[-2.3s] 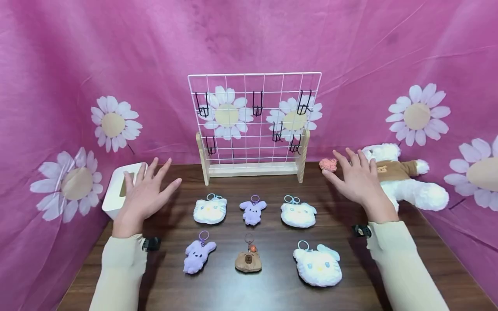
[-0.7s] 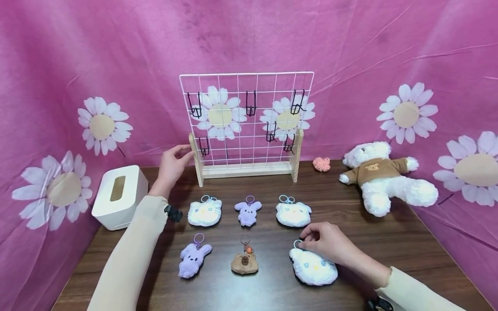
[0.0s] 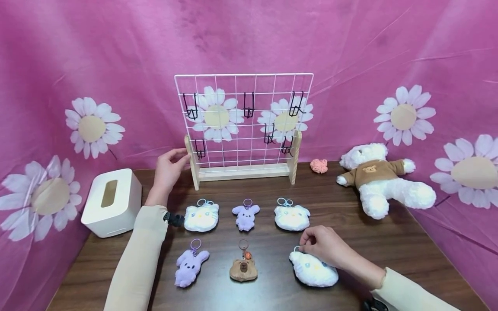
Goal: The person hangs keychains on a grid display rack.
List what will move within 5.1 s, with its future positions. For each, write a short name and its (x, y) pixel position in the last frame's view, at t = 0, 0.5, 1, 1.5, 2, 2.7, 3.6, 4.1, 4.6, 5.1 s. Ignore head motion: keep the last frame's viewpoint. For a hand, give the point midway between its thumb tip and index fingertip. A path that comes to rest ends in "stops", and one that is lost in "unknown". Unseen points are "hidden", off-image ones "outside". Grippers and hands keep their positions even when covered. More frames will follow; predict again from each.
white plush cat keychain: (314, 268) (314, 270) (314, 271) (313, 270) (311, 260) (308, 237) (307, 207) (306, 198) (304, 188) (304, 183)
right hand: (309, 253) (309, 249) (308, 238) (313, 237) (318, 234) (320, 221) (321, 189) (321, 178) (315, 168) (314, 162)

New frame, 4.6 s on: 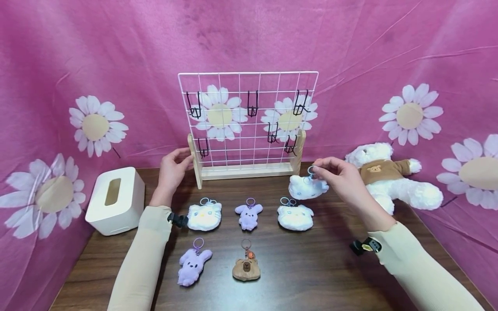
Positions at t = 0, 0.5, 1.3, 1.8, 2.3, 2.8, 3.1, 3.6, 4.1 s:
white plush cat keychain: (308, 187) (307, 182) (297, 176) (293, 175) stops
right hand: (320, 167) (318, 161) (308, 155) (302, 155) (302, 151) (301, 150) (302, 151) (306, 152) (306, 163)

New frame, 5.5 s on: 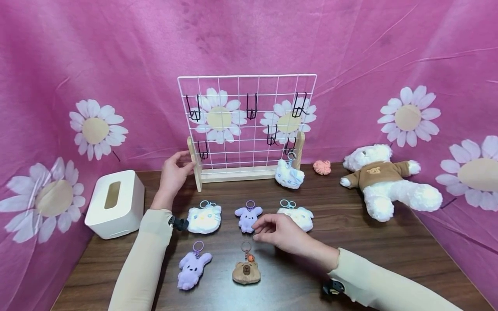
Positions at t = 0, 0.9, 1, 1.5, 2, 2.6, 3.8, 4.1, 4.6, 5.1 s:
brown plush capybara keychain: (247, 272) (247, 272) (247, 272) (247, 273) (246, 273) (247, 272) (250, 238) (250, 238) (258, 228) (264, 211)
right hand: (258, 237) (250, 248) (250, 249) (250, 249) (252, 251) (252, 245) (256, 229) (259, 222) (266, 211) (271, 194)

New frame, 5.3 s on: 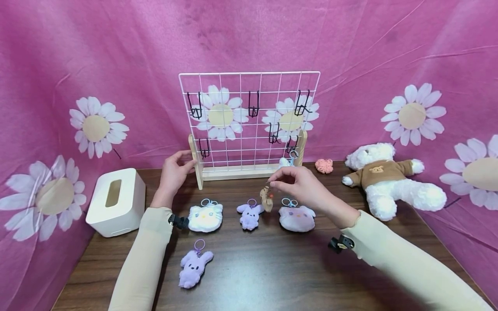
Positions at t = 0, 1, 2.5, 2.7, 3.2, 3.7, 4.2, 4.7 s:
brown plush capybara keychain: (267, 200) (275, 172) (274, 159) (274, 158) (275, 157) (274, 157) stops
right hand: (276, 185) (283, 151) (285, 140) (284, 138) (284, 137) (287, 139) (281, 152) (248, 191)

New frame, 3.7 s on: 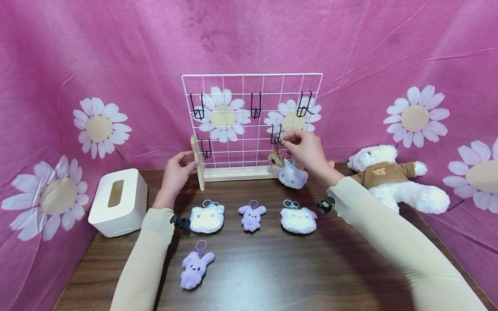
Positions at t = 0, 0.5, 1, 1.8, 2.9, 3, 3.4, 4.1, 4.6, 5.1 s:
purple plush bunny keychain: (195, 270) (195, 270) (195, 270) (195, 270) (195, 270) (195, 270) (195, 270) (195, 270) (195, 268) (197, 257)
right hand: (289, 140) (283, 154) (250, 192) (213, 232) (204, 249) (203, 248) (204, 249) (203, 249) (199, 245) (198, 236)

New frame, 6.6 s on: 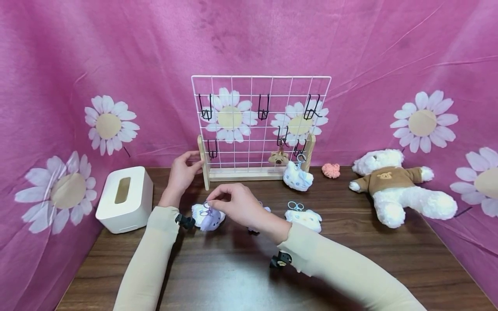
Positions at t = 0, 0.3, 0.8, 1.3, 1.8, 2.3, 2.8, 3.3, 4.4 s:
purple plush bunny keychain: (211, 219) (214, 208) (217, 194) (216, 181) (214, 177) (213, 175) (214, 172) stops
right hand: (211, 205) (215, 194) (218, 177) (218, 166) (216, 160) (215, 158) (218, 154) (219, 153) (256, 176)

